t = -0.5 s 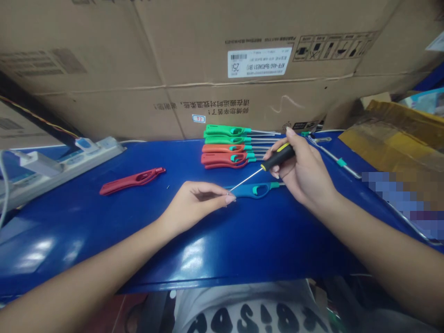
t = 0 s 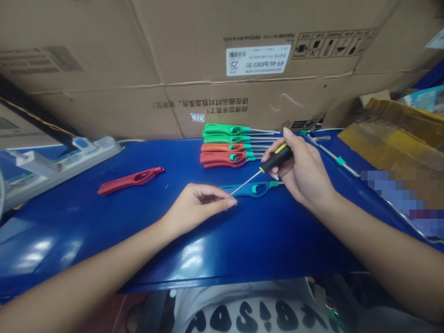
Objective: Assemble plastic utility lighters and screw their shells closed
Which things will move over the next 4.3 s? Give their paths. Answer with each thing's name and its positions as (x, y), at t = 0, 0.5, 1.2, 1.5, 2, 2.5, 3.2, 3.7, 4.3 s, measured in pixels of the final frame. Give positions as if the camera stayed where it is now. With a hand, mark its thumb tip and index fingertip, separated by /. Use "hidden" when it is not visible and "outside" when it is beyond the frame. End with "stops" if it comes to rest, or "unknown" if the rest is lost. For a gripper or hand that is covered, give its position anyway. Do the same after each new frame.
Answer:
black and yellow screwdriver: (269, 165) (270, 166) (270, 168) (272, 167) (270, 171) (270, 173) (264, 174) (274, 166) (263, 172)
blue utility lighter: (253, 189) (253, 189) (253, 189) (253, 189) (253, 189) (253, 189) (253, 189) (250, 191) (255, 205)
tiny silver screw: (230, 196) (232, 199) (234, 202) (234, 202) (235, 204) (236, 207) (241, 221) (237, 208) (235, 211)
left hand: (237, 205)/(236, 202) (239, 207)/(237, 205) (240, 210)/(238, 208) (239, 211)/(238, 209) (240, 212)/(239, 211) (240, 212)/(240, 214) (243, 230)/(246, 231) (238, 222)/(242, 192) (239, 221)/(246, 200)
right hand: (284, 124)/(273, 151) (284, 124)/(274, 153) (281, 126)/(273, 156) (283, 127)/(275, 155) (280, 133)/(271, 158) (277, 140)/(264, 154) (255, 183)/(259, 149) (265, 171)/(289, 131) (252, 182)/(266, 146)

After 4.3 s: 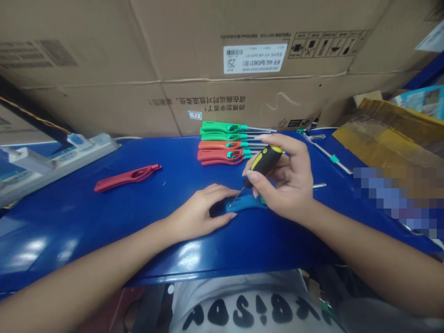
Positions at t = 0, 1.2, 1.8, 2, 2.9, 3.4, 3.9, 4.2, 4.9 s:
black and yellow screwdriver: (258, 167) (244, 173) (259, 166) (265, 166) (263, 164) (265, 168) (265, 164) (268, 167) (263, 165)
blue utility lighter: (251, 201) (246, 203) (262, 196) (265, 194) stops
left hand: (236, 217)/(242, 196) (237, 218)/(242, 201) (255, 212)/(249, 201) stops
right hand: (248, 177)/(261, 142) (240, 189)/(234, 150) (254, 167)/(241, 141) (256, 169)/(248, 144) (276, 151)/(250, 130) (261, 175)/(249, 154) (282, 149)/(251, 134) (271, 158)/(252, 142) (272, 156)/(249, 145)

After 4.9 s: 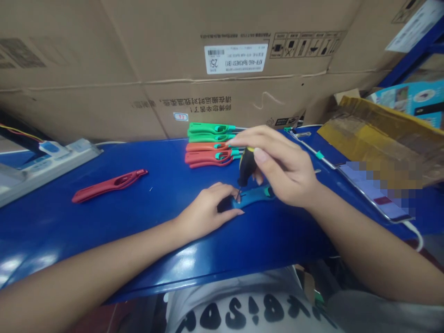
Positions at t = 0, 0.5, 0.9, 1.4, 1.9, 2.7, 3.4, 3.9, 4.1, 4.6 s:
black and yellow screwdriver: (246, 167) (246, 163) (249, 167) (248, 164) (251, 168) (245, 170) (244, 171) (249, 171) (246, 171) (253, 175)
right hand: (254, 158)/(231, 148) (246, 158)/(232, 138) (246, 163)/(236, 145) (255, 155)/(232, 140) (245, 169)/(236, 153) (247, 165)/(229, 147) (247, 168)/(224, 147) (240, 180)/(230, 159) (253, 165)/(226, 150) (243, 182)/(235, 169)

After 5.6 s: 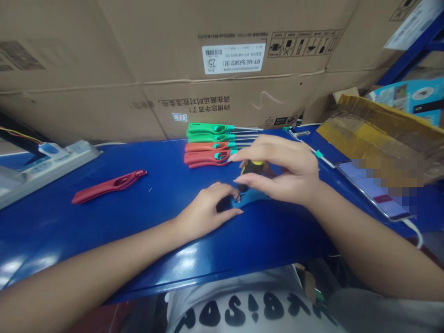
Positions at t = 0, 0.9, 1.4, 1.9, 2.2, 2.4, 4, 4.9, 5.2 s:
black and yellow screwdriver: (248, 172) (242, 174) (240, 174) (282, 118) (311, 114) (306, 120) hidden (290, 143) (290, 143)
blue utility lighter: (253, 196) (250, 200) (246, 201) (233, 178) (223, 170) stops
red lighter shell half: (110, 186) (110, 186) (110, 186) (110, 186) (110, 186) (110, 186) (184, 200) (227, 191) (232, 186)
red lighter shell half: (110, 191) (110, 191) (110, 191) (110, 191) (110, 191) (110, 191) (184, 207) (225, 185) (223, 193)
left hand: (242, 212)/(239, 201) (241, 211)/(239, 201) (241, 210)/(240, 199) (210, 193)/(216, 177) (198, 180)/(201, 170) (198, 177)/(201, 169) (169, 212)/(182, 199) (222, 201)/(222, 179) (221, 198)/(222, 177)
right hand: (240, 181)/(228, 165) (233, 186)/(225, 166) (232, 186)/(219, 163) (281, 118)/(286, 78) (302, 116)/(314, 94) (298, 121)/(309, 106) (266, 146)/(260, 148) (245, 185)/(247, 186) (253, 173)/(256, 177)

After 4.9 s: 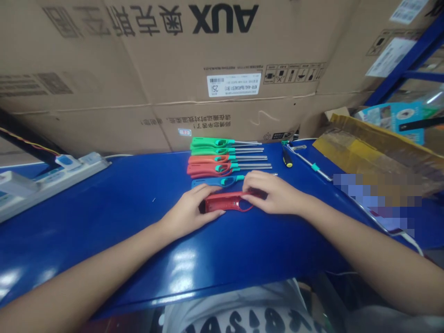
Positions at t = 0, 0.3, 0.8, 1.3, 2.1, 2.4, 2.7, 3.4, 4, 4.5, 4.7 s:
red lighter shell half: (228, 203) (232, 198) (238, 224) (235, 213) (233, 213) (232, 213) (231, 212) (227, 212) stops
metal lighter nozzle tube with wires and green collar: (314, 166) (314, 166) (314, 166) (314, 166) (314, 166) (314, 166) (295, 152) (293, 142) (247, 193) (251, 192) (251, 196)
left hand: (223, 212)/(223, 191) (222, 210)/(223, 189) (222, 207)/(220, 194) (217, 211)/(225, 204) (215, 209)/(221, 201) (212, 210)/(220, 201) (211, 209)/(217, 202) (205, 207)/(214, 201) (218, 200)/(221, 196) (217, 197)/(218, 193) (221, 203)/(221, 196)
right hand: (245, 197)/(247, 198) (252, 186)/(255, 189) (252, 214)/(261, 209) (247, 204)/(246, 203) (243, 204)/(241, 203) (263, 164)/(257, 162) (299, 157)/(303, 151) (294, 146)/(294, 147) (247, 196)/(242, 195) (243, 196)/(254, 200) (244, 201)/(262, 203)

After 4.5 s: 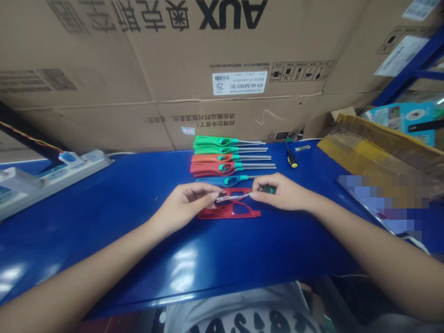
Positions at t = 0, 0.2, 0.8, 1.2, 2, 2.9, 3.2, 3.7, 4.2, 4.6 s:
metal lighter nozzle tube with wires and green collar: (257, 192) (257, 196) (266, 204) (266, 209) (257, 212) (252, 212) (237, 216) (242, 215) (246, 213) (245, 213)
left hand: (222, 196)/(222, 192) (225, 202)/(225, 195) (222, 209)/(232, 206) (224, 213)/(233, 210) (223, 211)/(231, 209) (223, 211)/(229, 209) (225, 212)/(230, 210) (225, 214)/(230, 211) (225, 215)/(229, 213) (227, 211)/(228, 212)
right hand: (248, 196)/(259, 200) (249, 201)/(266, 203) (263, 208)/(263, 210) (268, 211)/(266, 216) (271, 214)/(272, 221) (254, 214)/(248, 213) (245, 221)/(242, 221) (246, 214)/(244, 217) (250, 215)/(246, 219) (250, 215)/(245, 218)

